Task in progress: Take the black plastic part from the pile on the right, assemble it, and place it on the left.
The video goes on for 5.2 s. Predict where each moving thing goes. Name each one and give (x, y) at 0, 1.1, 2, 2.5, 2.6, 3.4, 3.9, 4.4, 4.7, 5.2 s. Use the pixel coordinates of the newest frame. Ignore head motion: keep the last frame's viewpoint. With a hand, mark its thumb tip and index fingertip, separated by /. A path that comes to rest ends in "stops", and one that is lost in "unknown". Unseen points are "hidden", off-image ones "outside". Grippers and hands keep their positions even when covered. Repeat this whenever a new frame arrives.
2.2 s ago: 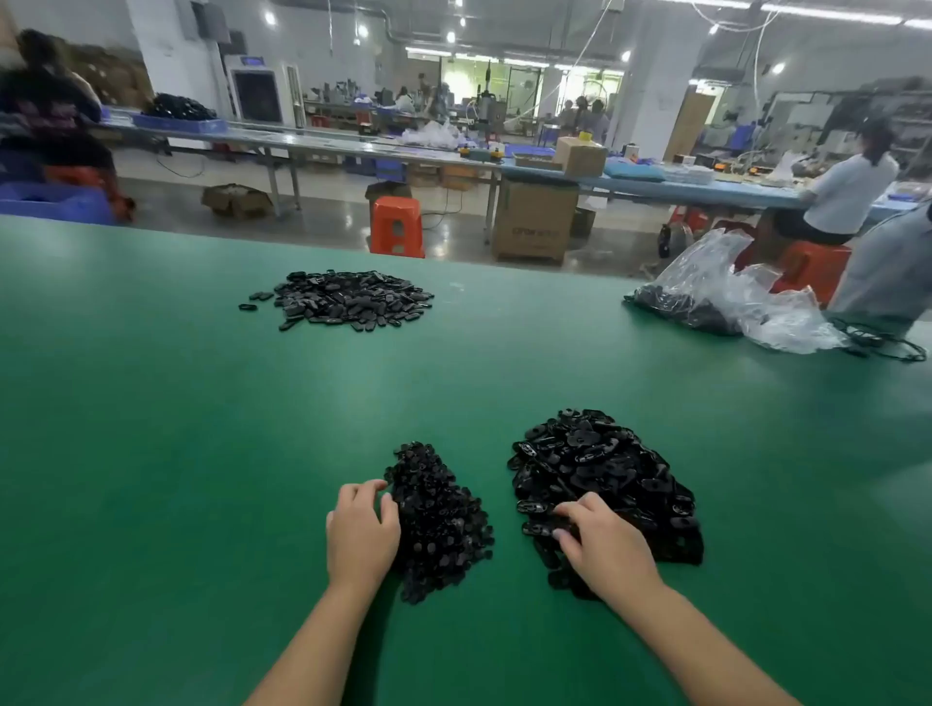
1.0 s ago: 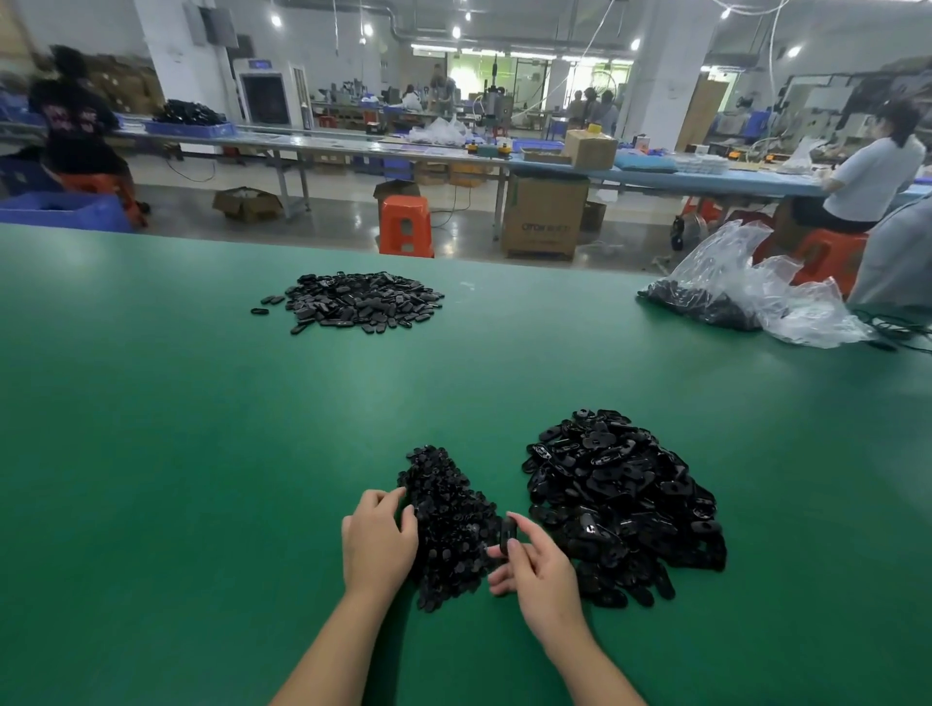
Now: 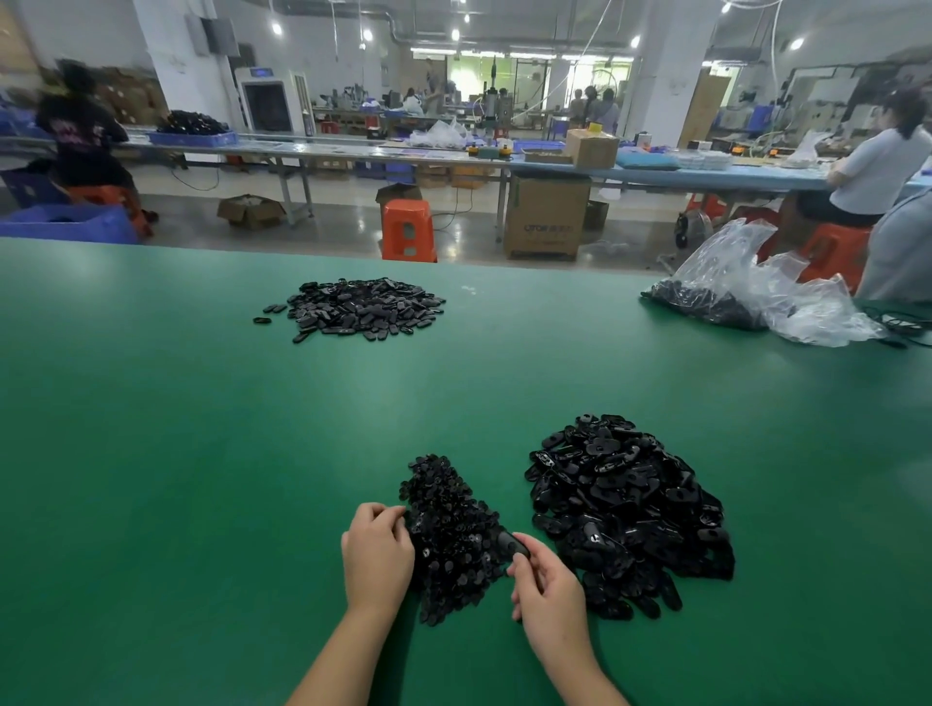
left hand: (395, 520)/(401, 511) (397, 517)/(399, 520) (477, 513)/(483, 515) (490, 539)/(493, 532) (491, 538)/(497, 535) (505, 538)/(510, 534) (510, 536)/(515, 535) (492, 524)/(497, 525) (493, 530)/(498, 531) (490, 533)/(497, 525)
right hand: (516, 557)/(511, 534) (517, 557)/(507, 536) (519, 560)/(508, 548) (522, 557)/(516, 537) (522, 556)/(516, 536) (524, 562)/(512, 572) (523, 567)/(518, 582) (526, 562)/(520, 546) (532, 553)/(520, 539) (530, 552)/(524, 538)

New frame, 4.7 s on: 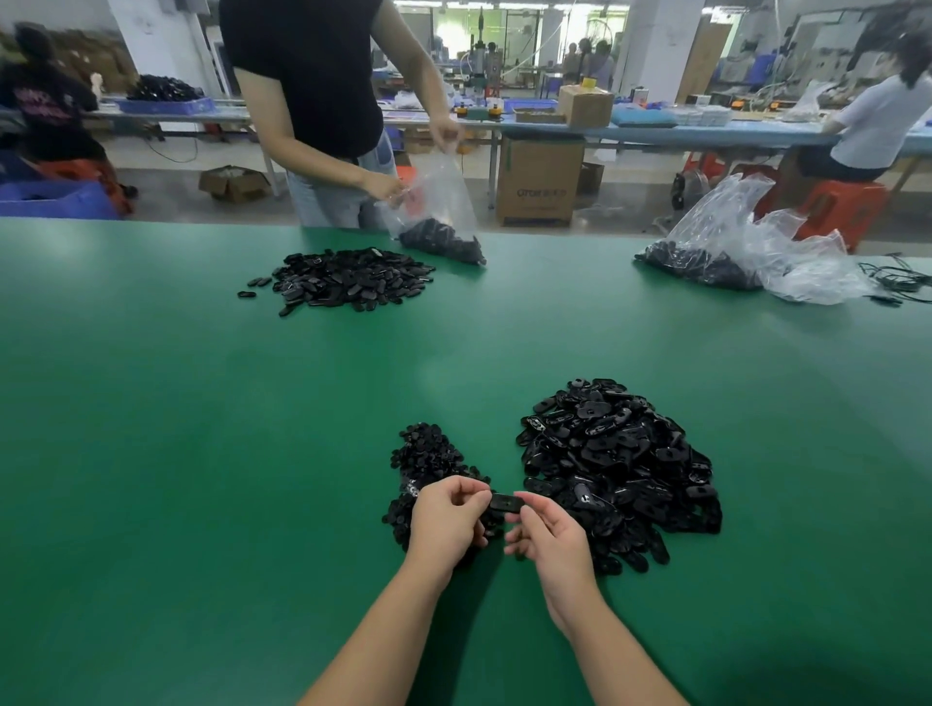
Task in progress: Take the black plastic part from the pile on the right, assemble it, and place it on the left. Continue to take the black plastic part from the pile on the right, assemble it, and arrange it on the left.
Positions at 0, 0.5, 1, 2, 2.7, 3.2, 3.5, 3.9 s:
left hand: (483, 493)/(488, 494) (481, 496)/(488, 488) (487, 502)/(488, 496) (500, 503)/(504, 502) (503, 512)/(507, 509) (502, 515)/(499, 515) (509, 512)/(501, 515) (506, 520)/(511, 513)

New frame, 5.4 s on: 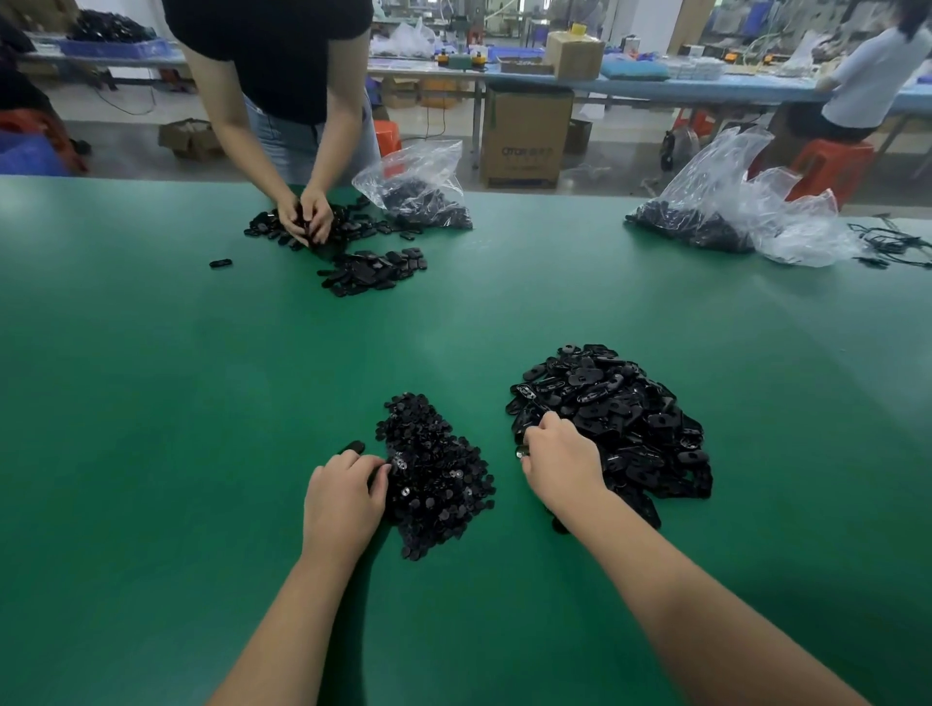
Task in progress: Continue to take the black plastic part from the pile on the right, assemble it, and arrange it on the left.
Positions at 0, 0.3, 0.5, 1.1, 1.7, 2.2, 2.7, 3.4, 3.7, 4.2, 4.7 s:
black oval plastic part: (523, 450) (502, 430) (496, 462) (515, 464) (506, 463) (507, 461) (507, 460) (509, 459) (508, 457) (515, 462) (514, 463)
left hand: (380, 471)/(379, 474) (376, 468)/(379, 471) (374, 471)/(379, 466) (372, 473)/(381, 462) (378, 464)/(380, 468) (458, 445)/(456, 426) (482, 456)/(485, 446) (495, 457)/(503, 458) (502, 459)/(499, 450) (499, 466)/(501, 465) (501, 466)/(499, 466)
right hand: (523, 448)/(532, 444) (506, 434)/(501, 431) (495, 467)/(490, 463) (517, 471)/(518, 448) (515, 467)/(511, 463) (519, 465)/(510, 450) (519, 466)/(506, 453) (514, 470)/(502, 456) stops

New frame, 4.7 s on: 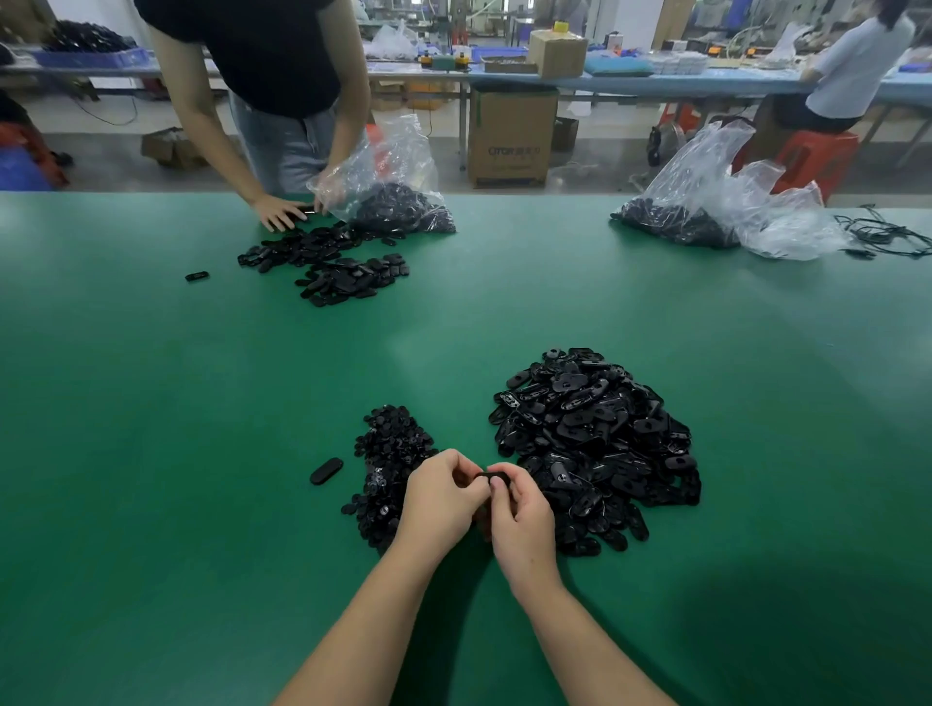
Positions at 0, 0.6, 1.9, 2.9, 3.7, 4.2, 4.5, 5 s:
black oval plastic part: (326, 470) (326, 470) (326, 470) (278, 457) (260, 456) stops
black oval plastic part: (495, 477) (492, 478) (436, 457) (298, 454) (281, 452) stops
black oval plastic part: hidden hidden hidden hidden hidden hidden (525, 469) (492, 446)
left hand: (482, 481)/(479, 481) (480, 485)/(477, 485) (429, 461)/(430, 444) (295, 482)/(289, 463) (357, 477)/(349, 463) (353, 480)/(348, 463) (351, 482)/(349, 463) (338, 491)/(351, 466)
right hand: (495, 483)/(484, 476) (497, 482)/(482, 474) (502, 476)/(492, 459) (501, 475)/(484, 466) (479, 484)/(466, 485) (524, 460)/(513, 445) (524, 467)/(521, 454) (497, 451)/(497, 448)

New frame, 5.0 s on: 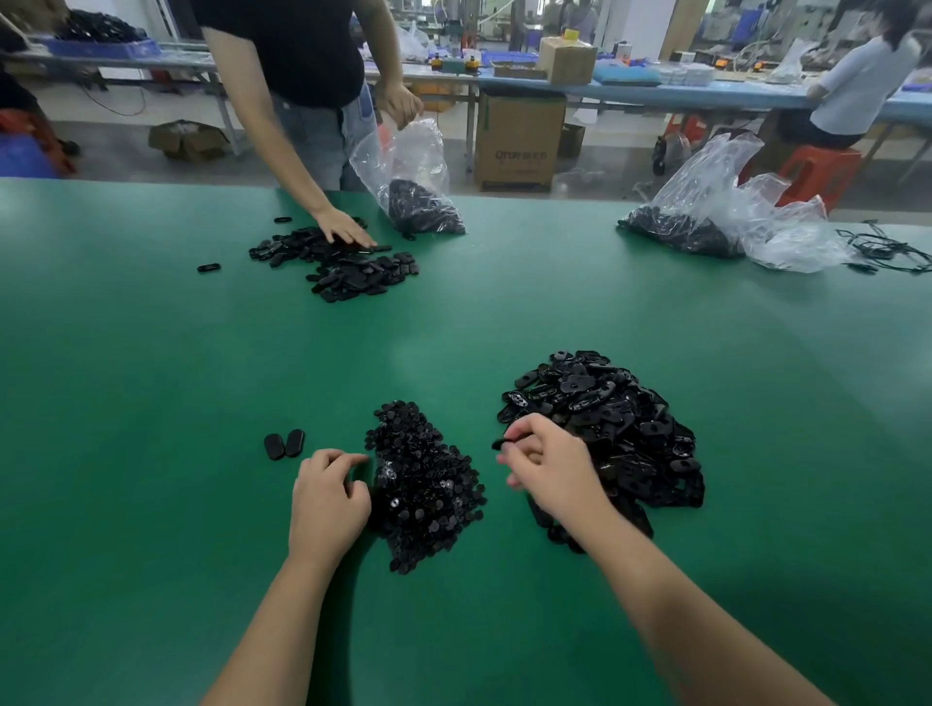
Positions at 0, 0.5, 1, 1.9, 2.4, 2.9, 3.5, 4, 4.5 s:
black oval plastic part: (504, 443) (499, 472) (503, 472) stops
left hand: (350, 482)/(362, 459) (346, 463)/(354, 451) (356, 486)/(365, 471) (352, 480)/(343, 489) (382, 464)/(380, 472) (474, 460)/(471, 452) (489, 471)/(497, 472) (492, 474)/(503, 473) (502, 471)/(501, 468)
right hand: (508, 448)/(508, 445) (500, 481)/(502, 462) (504, 481)/(504, 478) (515, 477)/(502, 458) (512, 478)/(499, 462) stops

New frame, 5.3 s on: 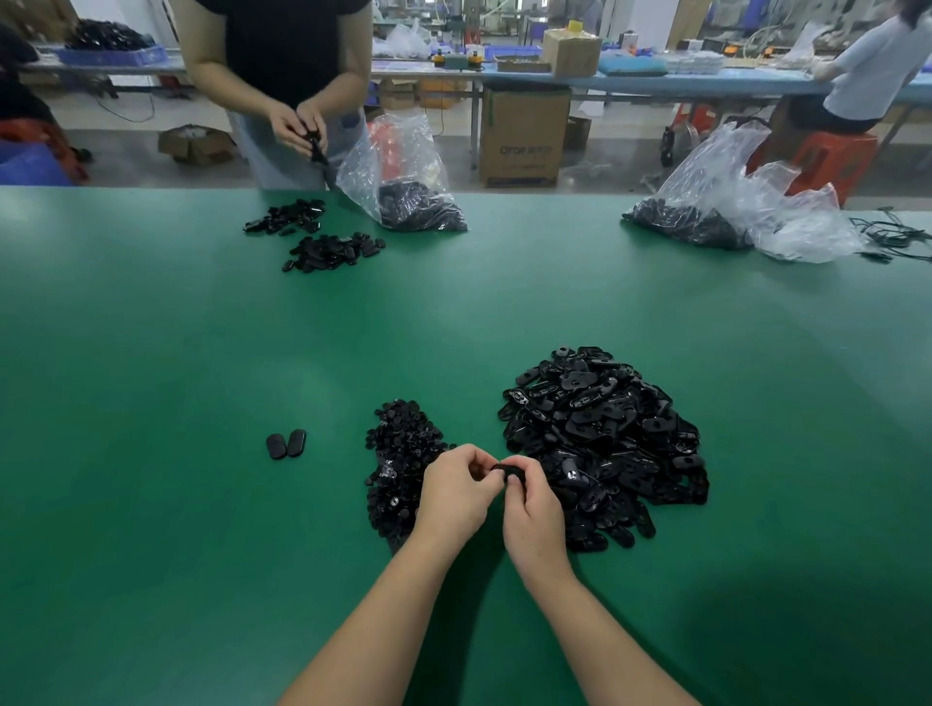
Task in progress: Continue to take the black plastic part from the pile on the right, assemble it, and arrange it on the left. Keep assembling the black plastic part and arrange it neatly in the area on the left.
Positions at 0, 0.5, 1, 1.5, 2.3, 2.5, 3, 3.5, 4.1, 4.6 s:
black oval plastic part: (508, 470) (508, 469) (504, 472) (346, 438) (303, 435) stops
left hand: (498, 472)/(498, 472) (496, 471)/(498, 473) (489, 478)/(504, 462) (351, 443)/(336, 445) (316, 457)/(290, 443) (334, 457)/(327, 443) (384, 459)/(373, 454) (378, 460)/(381, 462) (374, 465)/(383, 455) (367, 464)/(376, 452)
right hand: (513, 480)/(500, 469) (510, 474)/(500, 470) (509, 475)/(501, 471) (505, 471)/(497, 460) (495, 477)/(487, 473) (496, 478)/(486, 474) (488, 478)/(479, 472) (548, 481)/(552, 467) (555, 489)/(558, 474) (558, 472)/(563, 470)

